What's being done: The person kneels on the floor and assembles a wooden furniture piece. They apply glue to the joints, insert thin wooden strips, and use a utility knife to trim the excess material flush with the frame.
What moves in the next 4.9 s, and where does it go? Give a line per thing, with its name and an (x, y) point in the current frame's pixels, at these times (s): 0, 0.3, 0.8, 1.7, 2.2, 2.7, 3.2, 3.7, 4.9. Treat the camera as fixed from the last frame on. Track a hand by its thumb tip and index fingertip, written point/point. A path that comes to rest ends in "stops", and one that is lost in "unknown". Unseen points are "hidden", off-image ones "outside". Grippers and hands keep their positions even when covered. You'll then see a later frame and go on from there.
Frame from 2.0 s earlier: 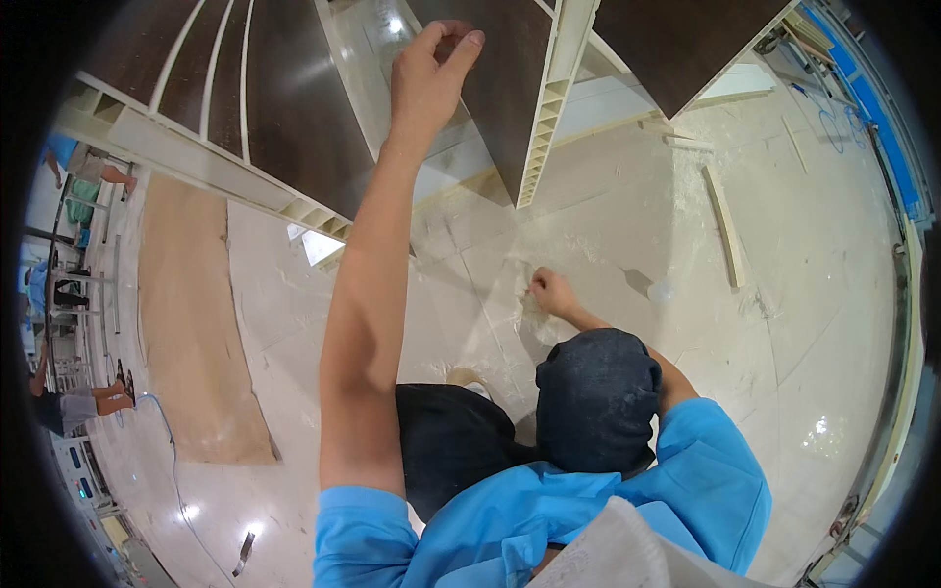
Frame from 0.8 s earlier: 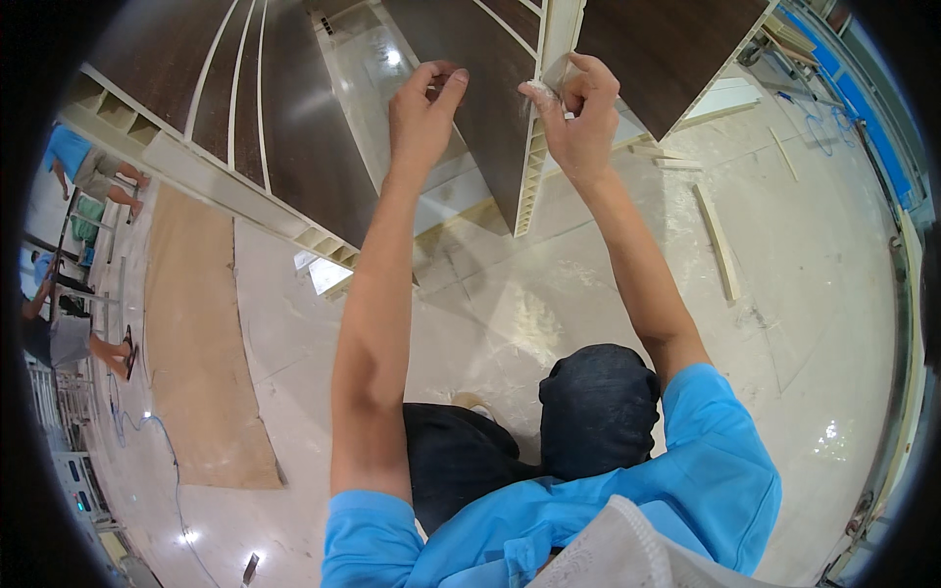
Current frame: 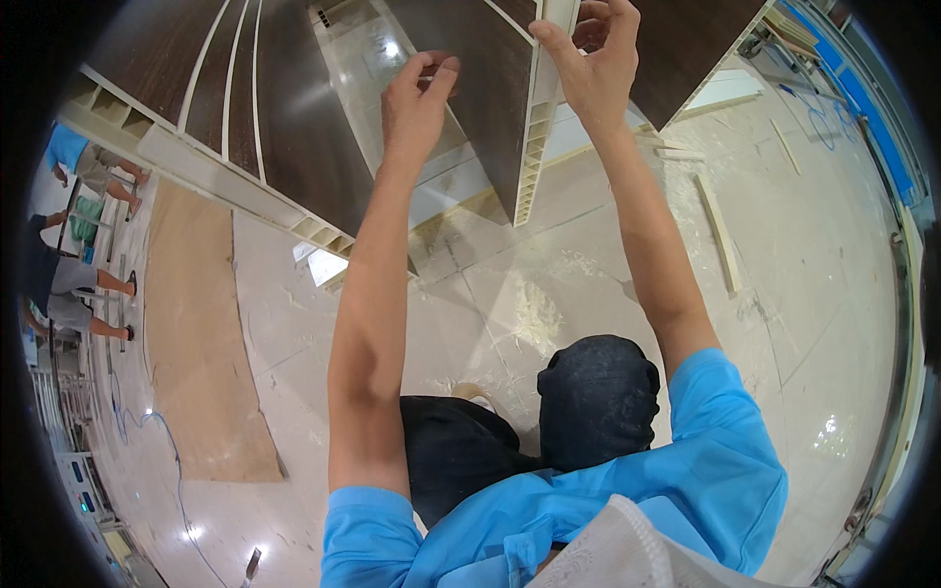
left hand: (453, 62)/(451, 61) (457, 59)/(453, 59) (435, 54)/(434, 54) (449, 60)/(444, 57) (451, 77)/(449, 77) (464, 60)/(460, 60) (465, 51)/(463, 53) (497, 41)/(482, 24) (459, 42)/(453, 31)
right hand: (529, 21)/outside outside (552, 267)/(554, 255) (539, 334)/(548, 312) (535, 321)/(531, 315) outside outside outside (534, 331)/(538, 321)

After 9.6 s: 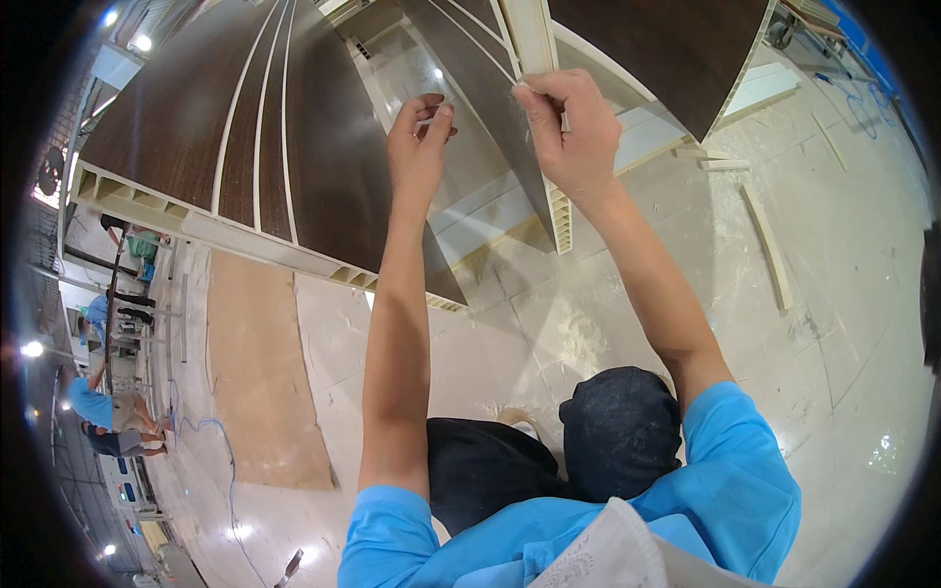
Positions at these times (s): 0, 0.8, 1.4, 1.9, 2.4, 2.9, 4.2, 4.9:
translucent plastic glue bottle: (703, 322) (703, 322) (703, 322) (703, 322) (707, 319) (716, 146) (672, 55) (661, 50)
left hand: (449, 107)/(443, 99) (453, 106)/(448, 99) (449, 102)/(444, 97) (426, 95)/(422, 91) (443, 102)/(440, 98) (443, 97)/(439, 92) (443, 100)/(442, 97) (442, 104)/(440, 102)
right hand: (519, 88)/(531, 83) (508, 80)/(569, 21) (500, 20)/outside (591, 334)/(597, 308) (693, 317)/(712, 316) (718, 172)/(731, 109) (700, 96)/(677, 16) (699, 91)/(667, 11)

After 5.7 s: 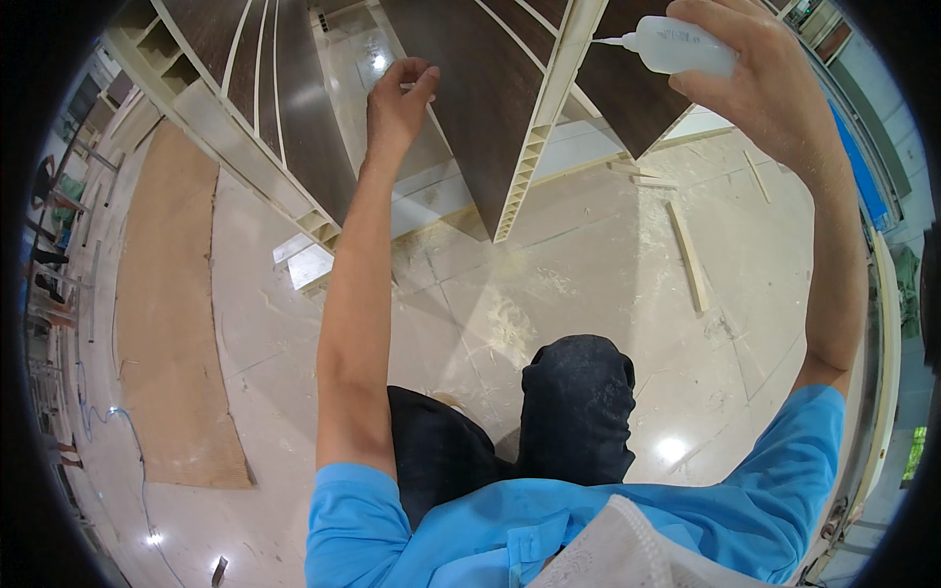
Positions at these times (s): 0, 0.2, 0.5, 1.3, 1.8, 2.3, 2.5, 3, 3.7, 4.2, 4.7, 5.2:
translucent plastic glue bottle: (684, 47) (684, 43) (683, 40) (680, 35) (686, 47) (673, 52) (668, 56) (669, 57) (691, 70) (637, 267) (618, 282) (618, 282)
left hand: (435, 69)/(426, 65) (434, 69)/(427, 66) (432, 70)/(425, 65) (433, 71)/(426, 70) (434, 73)/(427, 70) (434, 73)/(427, 71) (434, 74)/(427, 71) (433, 74)/(427, 74) (424, 77)/(418, 75) (401, 115)/(398, 110) (416, 139)/(416, 141) (426, 149)/(423, 152)
right hand: (689, 68)/(683, 28) (689, 65)/(680, 23) (689, 61)/(680, 20) (688, 59)/(680, 18) (690, 70)/(688, 29) (668, 61)/(662, 23) (686, 82)/(681, 41) (679, 84)/(671, 40) (693, 102)/(691, 51) (624, 270)/(638, 262) (585, 307)/(597, 296) (488, 300)/(479, 284)

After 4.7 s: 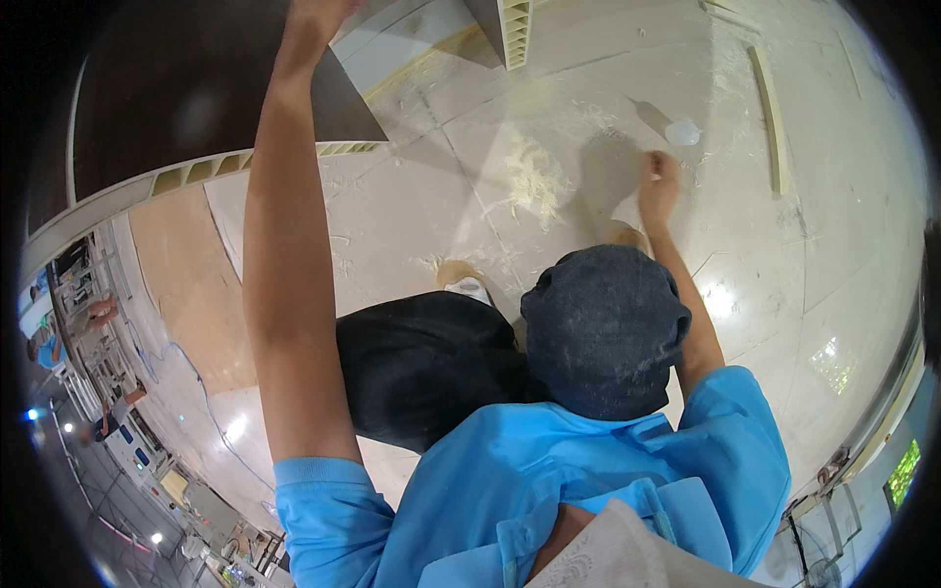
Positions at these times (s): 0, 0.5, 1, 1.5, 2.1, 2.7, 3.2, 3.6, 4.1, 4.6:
right hand: (637, 155)/(653, 142) (508, 141)/(496, 121) (529, 174)/(552, 156) (537, 143)/(543, 143) unknown

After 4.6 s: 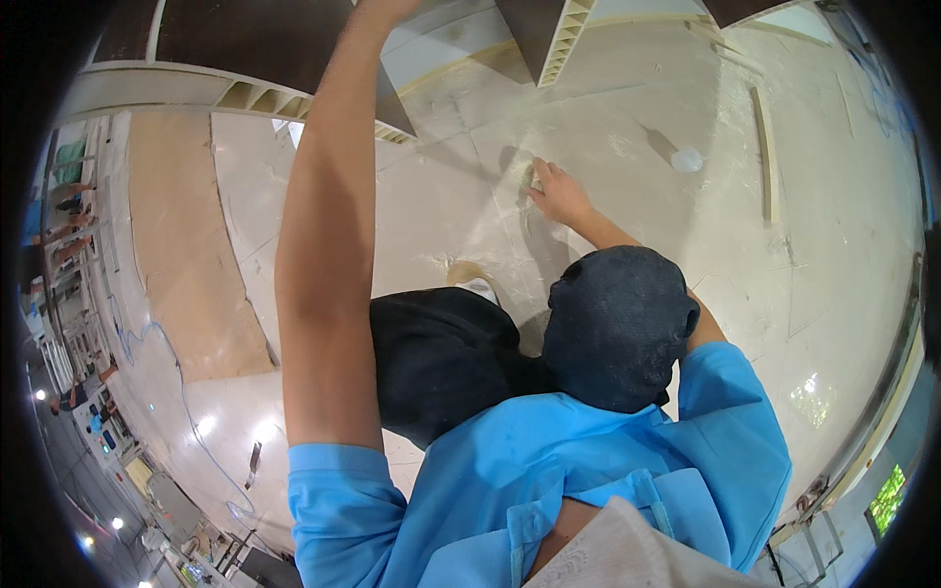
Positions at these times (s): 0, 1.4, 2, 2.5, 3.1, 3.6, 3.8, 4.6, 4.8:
translucent plastic glue bottle: (687, 160) (687, 160) (687, 160) (687, 160) (685, 166) (758, 84) hidden hidden hidden

